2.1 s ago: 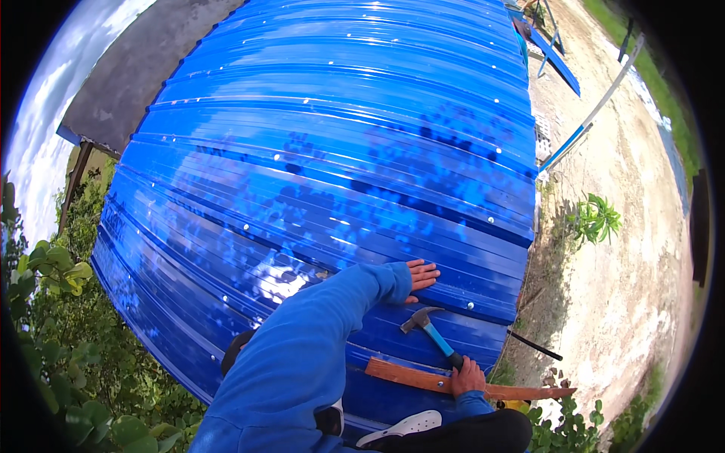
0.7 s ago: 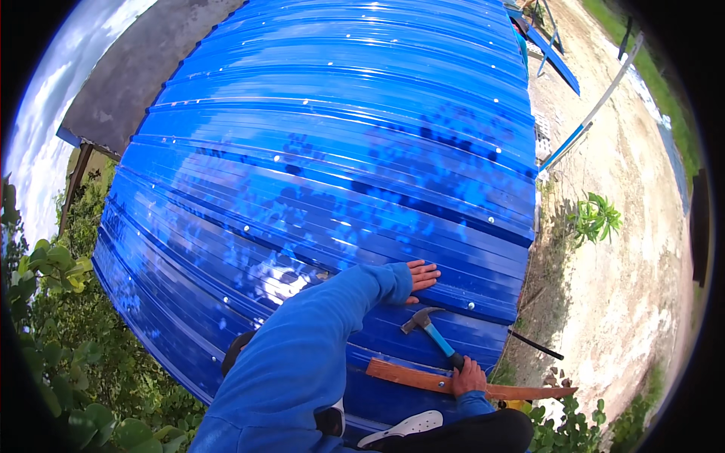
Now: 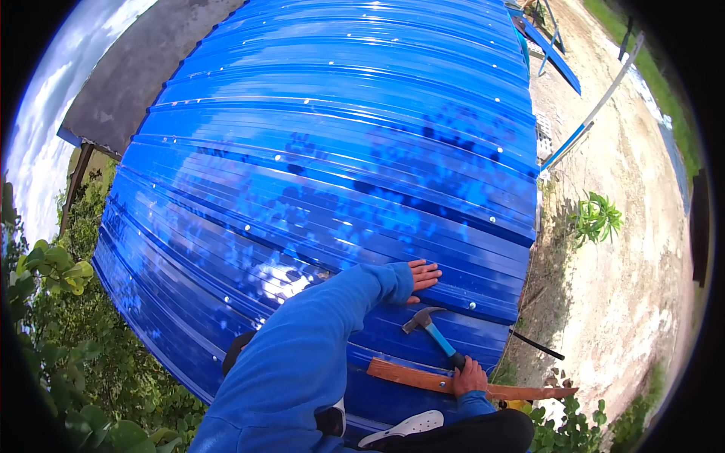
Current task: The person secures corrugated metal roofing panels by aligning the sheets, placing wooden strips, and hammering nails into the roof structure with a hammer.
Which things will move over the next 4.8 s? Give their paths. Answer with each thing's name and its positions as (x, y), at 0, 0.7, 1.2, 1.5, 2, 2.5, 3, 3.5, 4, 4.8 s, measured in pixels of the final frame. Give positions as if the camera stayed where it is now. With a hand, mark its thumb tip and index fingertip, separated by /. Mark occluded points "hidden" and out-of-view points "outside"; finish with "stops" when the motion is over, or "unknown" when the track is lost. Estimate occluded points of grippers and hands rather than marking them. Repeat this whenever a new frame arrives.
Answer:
claw hammer with blue and black handle: (439, 340) (439, 340) (439, 340) (439, 340) (440, 339) (441, 339) (448, 338) (448, 341) (439, 343) (469, 314)

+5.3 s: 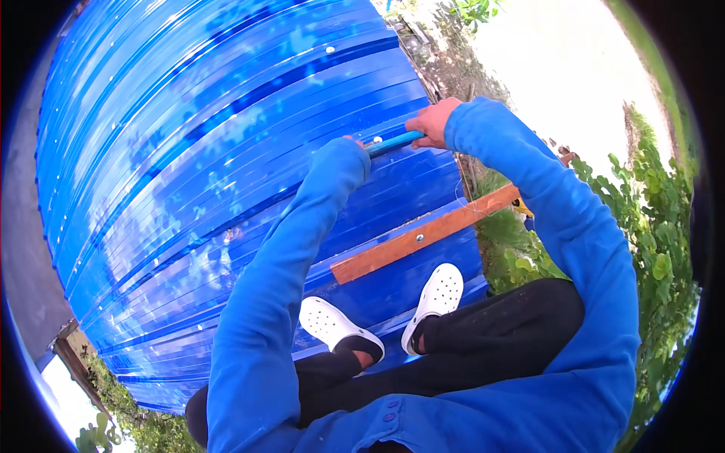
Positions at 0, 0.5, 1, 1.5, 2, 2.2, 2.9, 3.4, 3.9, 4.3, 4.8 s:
claw hammer with blue and black handle: (392, 144) (382, 132) (393, 125) (391, 130) (387, 125) (387, 126) (387, 127) (394, 128) (411, 127) (399, 129) (410, 131)
left hand: (365, 162)/(352, 158) (346, 155)/(334, 154) (354, 151)/(342, 144) (355, 154)/(345, 147) (357, 152)/(351, 143) (357, 152)/(349, 146) (357, 153)/(348, 145) (361, 156)/(352, 146) (370, 148)/(361, 141) (364, 149)/(355, 142) (392, 157)/(383, 150)
right hand: (416, 147)/(411, 128) (435, 125)/(431, 108) (440, 127)/(431, 114) (446, 119)/(435, 106) (438, 100)/(432, 98) (438, 103)/(430, 100) (435, 97)/(429, 96) (453, 113)/(442, 102) (445, 102)/(445, 91) (444, 92)/(448, 75) (417, 88)/(418, 69)

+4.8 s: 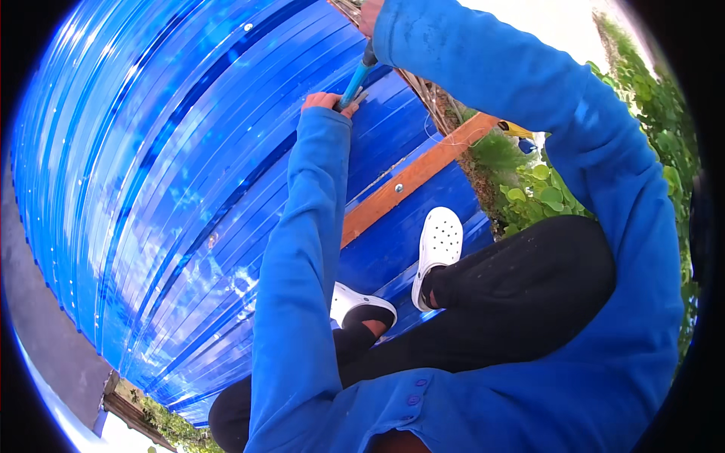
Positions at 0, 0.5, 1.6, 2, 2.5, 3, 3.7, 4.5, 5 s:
claw hammer with blue and black handle: (360, 74) (339, 80) (348, 72) (338, 76) (337, 82) (341, 75) (349, 72) (349, 57) (346, 67)
left hand: (354, 107)/(342, 102) (310, 118)/(298, 112) (312, 105)/(303, 100) (320, 106)/(309, 102) (300, 121)/(287, 112) (320, 107)/(307, 104) (320, 107)/(310, 101) (331, 109)/(319, 100) (312, 114)/(305, 99)
right hand: (344, 25)/(341, 5) (367, 31)/(359, 7) (378, 41)/(357, 6) (362, 33)/(349, 2) (369, 31)/(367, 12) (376, 31)/(366, 7) (365, 32)/(354, 5) (348, 22)/outside (359, 32)/outside

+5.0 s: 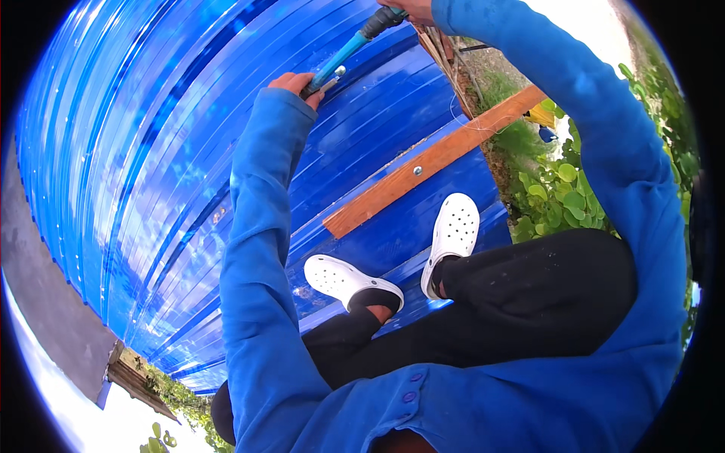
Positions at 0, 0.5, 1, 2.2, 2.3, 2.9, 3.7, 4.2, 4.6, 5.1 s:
claw hammer with blue and black handle: (351, 46) (359, 49) (355, 50) (341, 61) (345, 58) (369, 47) (413, 56) (317, 50) (310, 42) (303, 79)
left hand: (316, 95)/(308, 79) (314, 86)/(308, 73) (312, 88)/(310, 75) (315, 93)/(309, 84) (314, 93)/(308, 83) (323, 87)/(313, 79) (309, 64)/(295, 60) (292, 73)/(276, 56) stops
right hand: (365, 9)/outside (377, 9)/outside (375, 7)/outside (380, 20)/outside (388, 19)/outside (383, 14)/outside outside (241, 4)/outside (238, 18)/(230, 10) (318, 32)/(340, 35)

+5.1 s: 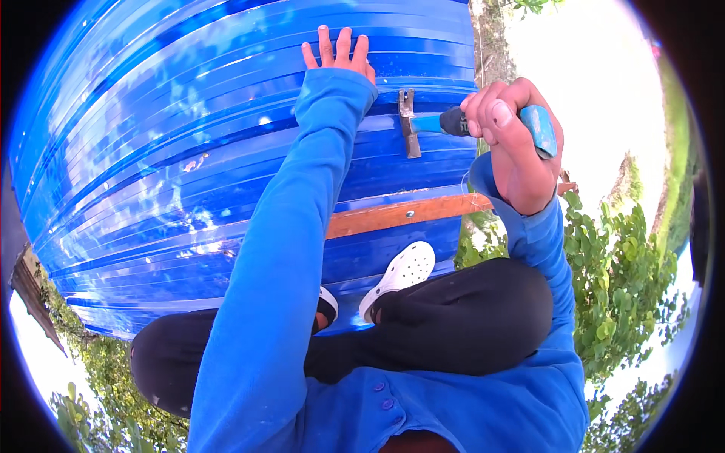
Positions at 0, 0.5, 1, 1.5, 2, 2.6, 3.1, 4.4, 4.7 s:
claw hammer with blue and black handle: (442, 122) (438, 118) (426, 135) (421, 145) (432, 120) (440, 71) (439, 85) (429, 46) (425, 60)
right hand: (496, 108)/(501, 121) (528, 56)/(499, 89) (525, 87)/(528, 156) (525, 142)/(513, 198) (535, 65)/(511, 64) outside outside/(439, 5) outside outside

